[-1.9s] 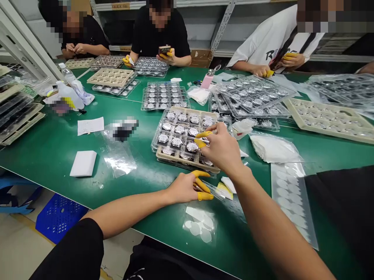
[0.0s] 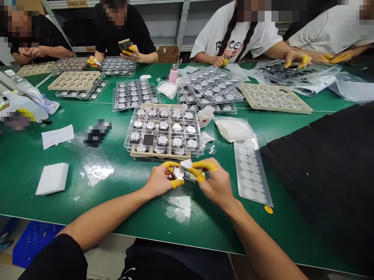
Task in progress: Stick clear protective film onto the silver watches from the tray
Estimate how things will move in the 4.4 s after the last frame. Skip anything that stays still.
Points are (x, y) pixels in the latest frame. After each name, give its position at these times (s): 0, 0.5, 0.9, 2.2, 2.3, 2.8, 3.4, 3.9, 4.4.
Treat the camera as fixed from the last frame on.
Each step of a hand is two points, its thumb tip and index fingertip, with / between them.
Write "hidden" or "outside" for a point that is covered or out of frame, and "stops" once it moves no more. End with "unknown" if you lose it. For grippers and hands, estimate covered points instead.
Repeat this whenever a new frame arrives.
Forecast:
silver watch: (179, 173) (177, 172) (178, 174) (182, 179) (182, 179) (179, 172) stops
small white wiping cloth: (186, 163) (183, 178) (190, 181) (201, 173) (201, 174) (203, 175) (203, 166) stops
left hand: (183, 184)/(180, 168) (184, 185)/(181, 168) (181, 187)/(181, 170) (183, 186)/(185, 174) (183, 186)/(184, 174) (184, 183)/(180, 166) (184, 185)/(182, 169) stops
right hand: (193, 168)/(190, 166) (187, 172)/(182, 172) (182, 178)/(178, 179) (195, 174)/(191, 170) (194, 174)/(191, 173) (190, 175)/(190, 171) (181, 174)/(184, 172) (182, 173)/(186, 170) (175, 177)/(180, 177)

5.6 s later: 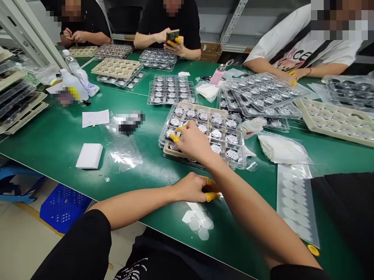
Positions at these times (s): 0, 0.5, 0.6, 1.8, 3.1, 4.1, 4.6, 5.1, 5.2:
silver watch: (170, 134) (191, 142) (214, 166) (209, 177) (212, 180) (215, 184) (217, 190) (219, 191) (216, 186)
small white wiping cloth: (239, 179) (239, 179) (237, 179) (215, 177) (233, 191) (236, 182) (242, 190) (228, 181) (235, 180)
left hand: (215, 197)/(219, 195) (214, 192)/(215, 187) (219, 192)/(216, 178) (213, 192)/(214, 174) (217, 194)/(215, 175) (218, 194)/(219, 176) (216, 195)/(223, 184) (221, 204)/(224, 185) (220, 200)/(219, 180)
right hand: (174, 137)/(177, 135) (189, 143)/(193, 136) (208, 161)/(213, 156) (222, 188)/(214, 185) (221, 181)/(218, 182) (228, 184)/(227, 173) (230, 186)/(226, 185) (234, 181)/(229, 184) (248, 178)/(246, 177)

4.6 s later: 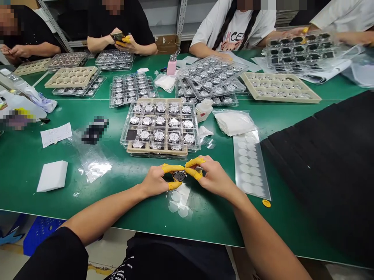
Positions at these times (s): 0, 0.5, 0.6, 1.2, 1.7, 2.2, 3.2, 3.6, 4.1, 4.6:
silver watch: (179, 177) (181, 177) (179, 174) (176, 169) stops
small white wiping cloth: (199, 171) (189, 165) (193, 163) stops
left hand: (179, 182)/(183, 169) (183, 189)/(185, 170) (182, 186)/(181, 167) (180, 181)/(179, 163) (180, 182)/(179, 163) (180, 182)/(179, 164) stops
right hand: (189, 170)/(186, 170) (192, 164)/(190, 168) (199, 159)/(198, 159) (177, 169)/(179, 168) (177, 168)/(179, 169) (177, 169)/(179, 169) (193, 158)/(195, 155) (175, 174)/(177, 173) (174, 173)/(178, 175) (176, 171)/(178, 170)

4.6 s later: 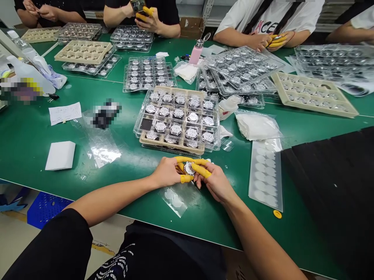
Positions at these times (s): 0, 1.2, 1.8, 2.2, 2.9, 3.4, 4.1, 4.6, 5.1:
silver watch: (189, 168) (202, 160) (146, 123) stops
silver watch: (208, 121) (208, 121) (208, 121) (208, 121) (189, 167) (187, 163) (186, 165) (186, 168) (188, 168)
small white wiping cloth: (207, 161) (207, 161) (207, 161) (207, 161) (203, 163) (200, 165) (204, 170) (201, 172) (205, 174)
left hand: (191, 180)/(194, 163) (194, 178)/(196, 162) (187, 173)/(197, 168) (188, 174)/(196, 169) (193, 178)/(190, 161) (191, 175)/(188, 158) (189, 178)/(190, 161) stops
right hand: (191, 168)/(191, 167) (204, 156)/(209, 151) (192, 112)/(197, 112) (205, 119)/(212, 118) (188, 166)/(194, 164) (212, 166)/(205, 165) (200, 167)/(193, 165) (194, 167)/(191, 168) (193, 168)/(191, 169)

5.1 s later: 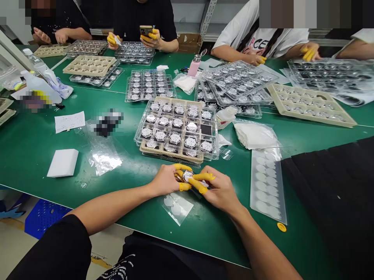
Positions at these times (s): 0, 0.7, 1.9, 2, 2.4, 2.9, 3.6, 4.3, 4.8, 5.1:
small white wiping cloth: (204, 184) (207, 178) (214, 179) (215, 180) (210, 172) stops
left hand: (188, 188)/(191, 171) (190, 187)/(190, 169) (193, 190)/(192, 171) (192, 189)/(191, 170) (193, 183)/(188, 164) (192, 186)/(191, 168) (192, 188)/(191, 169) (192, 187)/(190, 169) (189, 189)/(191, 170) (193, 191)/(194, 171)
right hand: (192, 177)/(190, 178) (191, 174)/(190, 176) (206, 176)/(203, 177) (207, 177)/(204, 178) (216, 179)/(216, 179) (194, 174)/(193, 173) (192, 174)/(193, 173) (207, 166)/(203, 165) (185, 180)/(188, 178) (191, 173)/(193, 182)

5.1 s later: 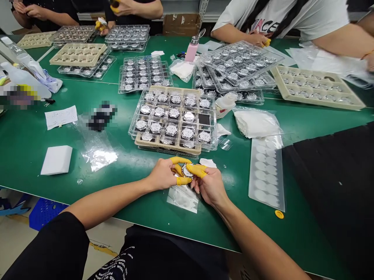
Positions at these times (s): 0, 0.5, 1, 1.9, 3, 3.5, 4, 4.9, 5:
silver watch: (188, 170) (203, 149) (202, 115) (203, 119) stops
silver watch: (189, 117) (189, 117) (189, 117) (194, 167) (191, 179) (185, 171) (185, 167) stops
small white wiping cloth: (208, 163) (208, 163) (208, 163) (208, 163) (208, 163) (208, 163) (239, 136) (245, 120) (203, 158)
metal tweezers: (196, 176) (196, 177) (194, 178) (195, 182) hidden (195, 184) (196, 177) stops
left hand: (190, 183)/(191, 164) (193, 180)/(189, 156) (189, 174)/(191, 162) (192, 178)/(192, 162) (191, 196)/(197, 172) (188, 184)/(188, 166) (190, 179)/(187, 161) stops
right hand: (188, 166)/(190, 175) (204, 143)/(207, 137) (199, 114)/(201, 109) (196, 170)/(193, 157) (187, 183)/(191, 161) (212, 161)/(213, 157) (236, 129)/(237, 128) (238, 111)/(240, 111) (203, 155)/(204, 154)

